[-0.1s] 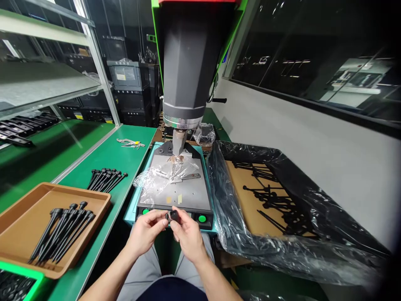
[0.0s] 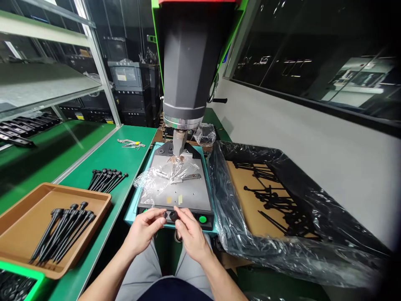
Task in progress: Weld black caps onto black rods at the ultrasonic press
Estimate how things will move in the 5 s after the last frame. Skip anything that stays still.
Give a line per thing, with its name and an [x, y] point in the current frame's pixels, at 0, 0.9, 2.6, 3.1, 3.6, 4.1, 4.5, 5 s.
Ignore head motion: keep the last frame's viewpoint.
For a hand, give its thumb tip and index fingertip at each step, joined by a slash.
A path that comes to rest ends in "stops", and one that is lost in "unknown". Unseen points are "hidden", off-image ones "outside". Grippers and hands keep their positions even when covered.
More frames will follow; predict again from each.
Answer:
black rod with knob head: [172, 217] [177, 211] [172, 165] [175, 168] stops
clear plastic film sheet: [164, 175] [164, 175] hidden [163, 170] [168, 166] stops
left hand: [165, 219]/[169, 211] [174, 212]/[177, 206] [167, 190]/[176, 181] [168, 191]/[176, 185] [169, 186]/[176, 182] [166, 190]/[171, 188] [167, 194]/[170, 194] [156, 214]/[156, 220]
right hand: [177, 221]/[172, 207] [179, 213]/[174, 206] unknown

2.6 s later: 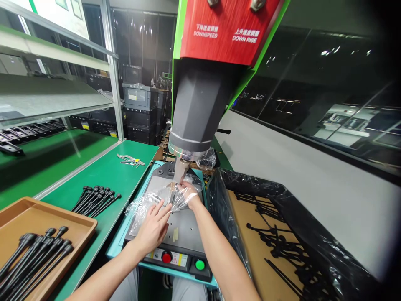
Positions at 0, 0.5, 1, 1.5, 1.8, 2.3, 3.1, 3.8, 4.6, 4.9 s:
left hand: [162, 224]/[173, 214] [164, 225]/[173, 218] [165, 219]/[174, 214] [161, 224]/[167, 221] [161, 228]/[164, 229] [144, 254]/[143, 261] [138, 277]/[135, 287] [152, 254]/[150, 262] [163, 235]/[167, 244] [156, 213]/[164, 204]

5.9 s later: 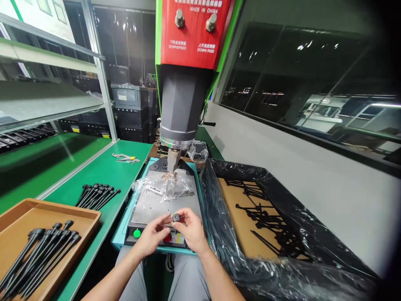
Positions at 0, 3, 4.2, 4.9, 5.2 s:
black rod with knob head: hidden hidden [163, 237] [188, 234] [188, 214]
small black cap: hidden [122, 235] [161, 234] hidden hidden
left hand: [170, 227]/[172, 213] [123, 241]/[124, 232] [160, 237]/[163, 231] [176, 221]/[176, 209] [168, 197]/[172, 192]
right hand: [173, 224]/[176, 216] [212, 224]/[210, 216] [162, 237]/[161, 234] [185, 212]/[182, 211] [185, 199]/[186, 197]

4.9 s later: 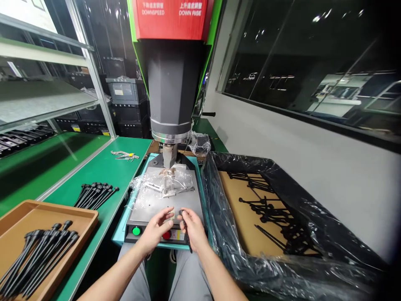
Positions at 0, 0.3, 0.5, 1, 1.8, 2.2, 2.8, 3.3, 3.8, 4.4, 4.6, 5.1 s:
black rod with knob head: [186, 232] [187, 211] [177, 202] [167, 181] stops
left hand: [172, 221]/[173, 207] [165, 195]/[169, 190] [161, 197]/[164, 191] [159, 193]/[162, 187] [160, 193]/[163, 188] [158, 200]/[161, 199] [144, 230]/[143, 236] [145, 245]/[142, 253] [154, 232]/[155, 233] [157, 197]/[159, 191] [156, 196]/[158, 189] [153, 193]/[156, 186]
right hand: [182, 210]/[181, 209] [183, 196]/[184, 194] [177, 190]/[177, 187] [170, 174]/[169, 170] [174, 171]/[174, 168] [182, 192]/[182, 190] [193, 237]/[191, 241] [182, 245]/[184, 255] [176, 230]/[176, 232] [175, 187]/[174, 182] [172, 178]/[173, 170] [170, 172]/[170, 171]

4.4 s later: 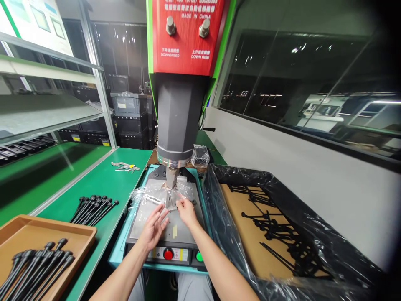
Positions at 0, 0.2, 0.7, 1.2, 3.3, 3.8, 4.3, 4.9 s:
black rod with knob head: [169, 197] [169, 196] [168, 195] [173, 234] hidden hidden hidden hidden
black rod with knob head: hidden hidden hidden hidden hidden hidden [222, 296] [155, 267]
small black cap: hidden hidden hidden hidden hidden hidden [111, 247] [147, 250]
left hand: [160, 213]/[162, 205] [159, 212]/[161, 204] [157, 208]/[159, 201] [170, 248]/[175, 238] unknown
right hand: [177, 201]/[176, 195] [175, 192]/[176, 184] [173, 186]/[172, 184] [168, 241]/[173, 233] unknown

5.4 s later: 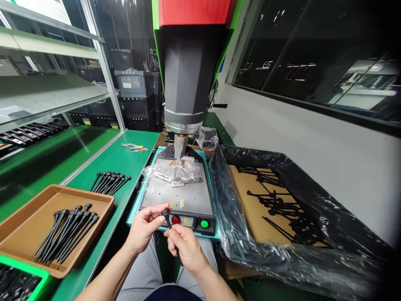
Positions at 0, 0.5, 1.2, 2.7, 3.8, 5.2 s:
black rod with knob head: [170, 227] [190, 228] [182, 187] [176, 173] stops
small black cap: [165, 212] [184, 205] hidden hidden hidden hidden
left hand: [164, 217]/[165, 208] [182, 209]/[181, 203] [172, 183]/[173, 178] [168, 182]/[168, 177] [125, 229]/[123, 222] [104, 225]/[103, 218]
right hand: [170, 229]/[166, 239] [188, 203]/[182, 202] [184, 176]/[183, 173] [195, 180]/[195, 178] [210, 211]/[211, 207] [196, 206]/[195, 202]

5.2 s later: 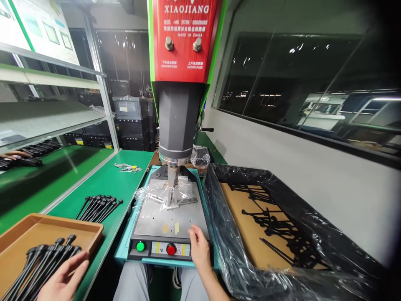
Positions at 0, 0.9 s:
left hand: [89, 261]/[89, 253] [154, 210]/[159, 205]
right hand: [192, 231]/[191, 226] [177, 190]/[178, 181]

